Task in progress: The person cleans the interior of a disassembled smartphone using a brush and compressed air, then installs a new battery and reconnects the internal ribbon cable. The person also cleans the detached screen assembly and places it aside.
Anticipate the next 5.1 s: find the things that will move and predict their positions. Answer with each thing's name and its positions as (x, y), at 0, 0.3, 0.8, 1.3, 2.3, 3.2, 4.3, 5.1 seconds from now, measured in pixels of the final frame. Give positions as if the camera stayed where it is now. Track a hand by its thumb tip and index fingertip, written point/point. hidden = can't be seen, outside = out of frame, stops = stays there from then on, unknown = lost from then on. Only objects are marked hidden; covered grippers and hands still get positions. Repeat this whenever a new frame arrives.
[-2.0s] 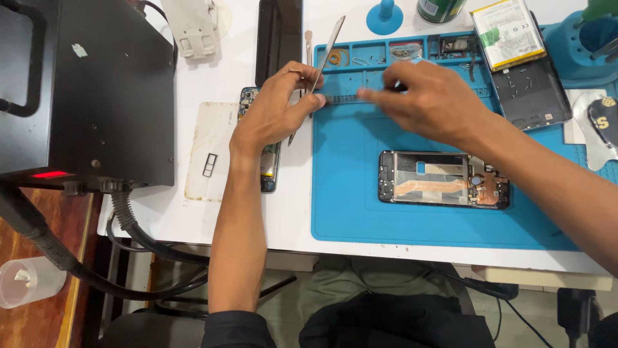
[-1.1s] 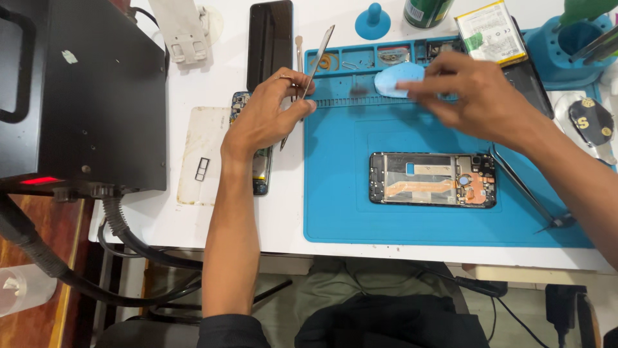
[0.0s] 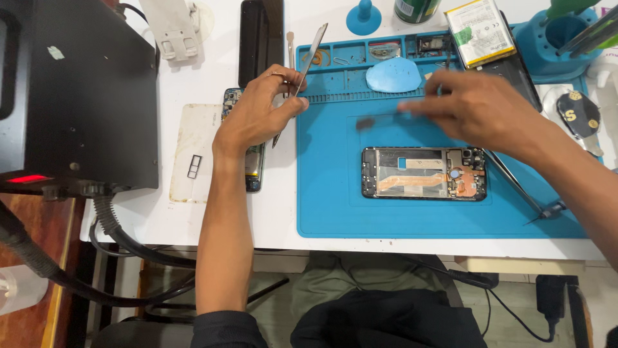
black cleaning brush: (417, 116) (426, 103) (431, 114) (458, 81) (469, 72) (432, 89) (486, 78) (518, 87)
silver-backed screen assembly with orange ribbon cable: (301, 83) (306, 82) (314, 86) (331, 129) stops
light blue plastic pry card: (393, 75) (393, 75) (393, 75) (395, 70) (366, 65) (326, 68) (319, 60) (319, 60)
left hand: (303, 104)/(302, 85) (306, 108)/(303, 88) (318, 120)/(306, 92) (329, 174)/(311, 116) (365, 41)/(367, 39) (343, 79)/(343, 54) (351, 110)/(348, 85) (350, 107)/(348, 82)
right hand: (428, 117)/(404, 110) (439, 110)/(414, 99) (446, 121)/(421, 110) (465, 88)/(451, 72) (469, 82)/(467, 68) (442, 97)/(421, 86) (505, 85)/(483, 72) (529, 103)/(519, 81)

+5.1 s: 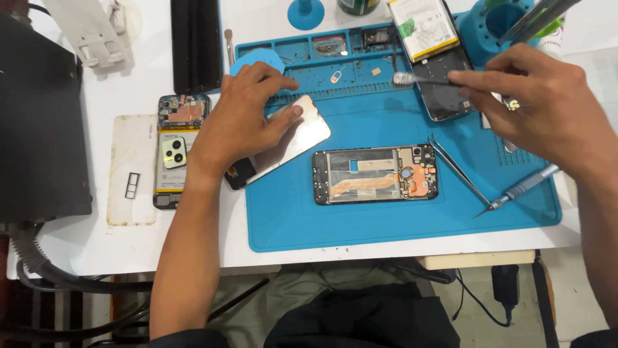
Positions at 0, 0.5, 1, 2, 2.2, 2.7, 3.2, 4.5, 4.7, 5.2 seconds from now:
black cleaning brush: (458, 84) (450, 114) (429, 96) (450, 96) (459, 104) (462, 68) (434, 78) (425, 130) (449, 115) (454, 128)
black phone midframe with copper foil: (375, 174) (375, 174) (375, 174) (369, 175) (354, 162) (373, 123) (356, 145) (348, 149) (348, 147) (337, 139)
left hand: (297, 115)/(294, 89) (294, 111)/(290, 88) (292, 113)/(289, 89) (347, 213)/(349, 148) (339, 202)/(338, 135) (360, 176)/(347, 95) (373, 137)/(349, 131) (367, 136)/(357, 117) (367, 136)/(355, 118) (354, 118)/(343, 107)
right hand: (469, 100)/(458, 78) (464, 126)/(448, 110) (441, 113)/(420, 93) (461, 107)/(450, 88) (466, 115)/(459, 87) (410, 129)/(450, 107) (389, 134)/(424, 114) (421, 133)/(432, 126) (444, 123)/(458, 113) (449, 137)/(461, 129)

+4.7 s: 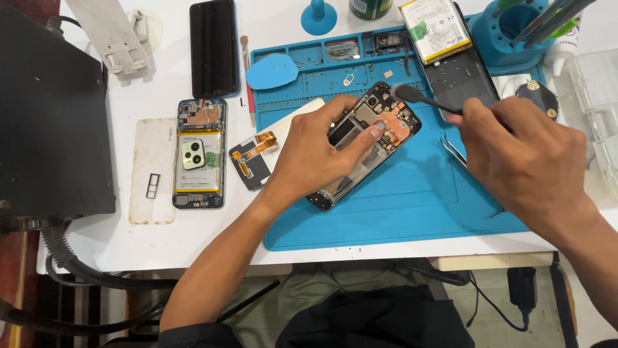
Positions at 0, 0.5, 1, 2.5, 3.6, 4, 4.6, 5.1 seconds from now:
black cleaning brush: (462, 113) (466, 126) (468, 137) (391, 177) (423, 112) (410, 87) (420, 68) (391, 97)
black phone midframe with copper foil: (359, 146) (348, 138) (345, 139) (338, 135) (326, 114) (339, 116) (349, 118) (341, 109)
left hand: (379, 134)/(367, 117) (366, 117)/(355, 106) (357, 103)/(354, 113) (344, 92)/(353, 120) (306, 86)/(329, 49) (309, 84)/(367, 72) (320, 91)/(376, 88) (307, 77)/(363, 74)
right hand: (456, 122)/(470, 111) (462, 136)/(473, 128) (456, 148)/(466, 131) (387, 185)/(386, 170) (415, 113)/(420, 100) (402, 89)/(404, 73) (421, 71)/(419, 60) (393, 104)/(388, 87)

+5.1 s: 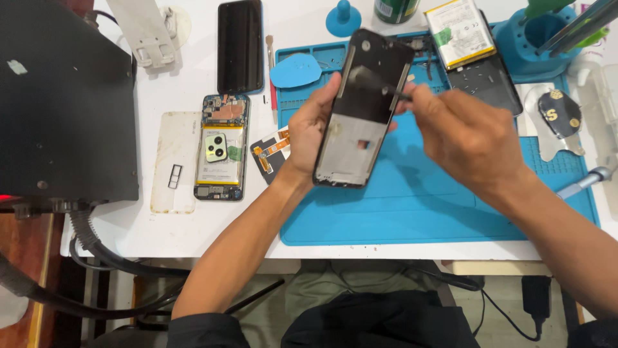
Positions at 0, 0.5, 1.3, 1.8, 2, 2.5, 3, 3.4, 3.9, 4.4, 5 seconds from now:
black cleaning brush: (415, 100) (391, 169) (397, 172) (432, 105) (413, 142) (408, 133) (440, 82) (404, 129) (439, 76) (456, 68) (445, 89)
black phone midframe with copper foil: (363, 109) (350, 100) (345, 98) (352, 101) (354, 106) (361, 109) (368, 115) (368, 116) (360, 112) (357, 107) (351, 102)
left hand: (332, 76)/(388, 76) (313, 64)/(372, 61) (302, 62)/(368, 54) (311, 68)/(374, 62) (318, 74)/(377, 67) (329, 77)/(389, 71) (342, 83)/(397, 80) (343, 84)/(397, 72) (333, 74)/(392, 75) (327, 77)/(385, 71) (318, 69)/(375, 67)
right hand: (417, 107)/(413, 89) (400, 177)/(379, 160) (394, 173)/(391, 163) (438, 110)/(436, 101) (405, 143)/(410, 139) (407, 135)/(405, 131) (438, 86)/(442, 81) (396, 130)/(393, 116) (431, 80)/(440, 67) (446, 68)/(457, 60) (434, 89)/(443, 82)

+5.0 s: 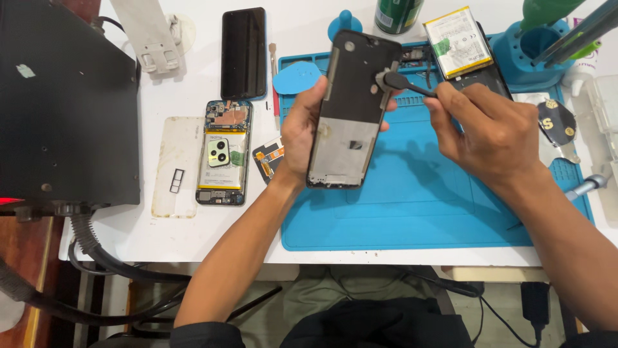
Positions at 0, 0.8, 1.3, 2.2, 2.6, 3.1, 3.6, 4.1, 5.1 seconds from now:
black cleaning brush: (444, 99) (397, 166) (414, 157) (400, 162) (393, 168) (433, 107) (429, 118) (432, 116) (447, 94)
black phone midframe with copper foil: (352, 110) (339, 102) (339, 99) (339, 103) (346, 105) (357, 111) (358, 113) (358, 116) (365, 122)
left hand: (321, 78)/(377, 76) (299, 67)/(361, 61) (299, 66)/(361, 58) (302, 69)/(362, 63) (308, 71)/(369, 65) (321, 77)/(379, 68) (325, 78)/(382, 72) (326, 83)/(383, 71) (338, 90)/(396, 85)
right hand: (434, 98)/(442, 92) (386, 167)/(395, 155) (399, 158)/(410, 151) (386, 165)/(398, 148) (381, 176)/(388, 164) (420, 115)/(428, 110) (414, 118)/(425, 116) (417, 118)/(430, 116) (434, 101)/(448, 89)

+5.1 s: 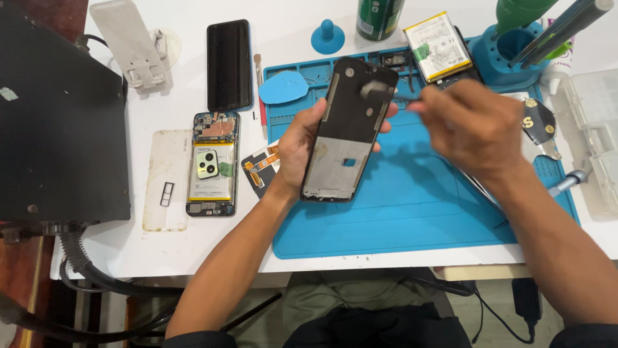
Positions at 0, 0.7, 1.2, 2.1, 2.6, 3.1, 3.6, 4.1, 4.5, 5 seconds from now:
black cleaning brush: (425, 100) (437, 101) (432, 101) (412, 123) (477, 64) (407, 136) (351, 67) stops
black phone midframe with copper foil: (348, 130) (346, 137) (352, 141) (349, 141) (332, 128) (341, 129) (352, 132) (371, 134) (369, 137) (371, 141)
left hand: (319, 101)/(375, 93) (319, 106)/(371, 91) (333, 115)/(377, 89) (330, 117)/(374, 91) (313, 104)/(348, 72) (350, 110)/(322, 63) (376, 134)/(356, 88) (365, 117)/(355, 79) (374, 126)/(360, 85) (372, 124)/(362, 96)
right hand: (414, 106)/(426, 94) (424, 104)/(438, 99) (416, 105)/(427, 99) (400, 126)/(416, 119) (475, 68)/(474, 68) (390, 137)/(407, 115) (393, 92)/(374, 94) (395, 108)/(381, 96) (392, 109)/(385, 110) (387, 120)/(383, 105)

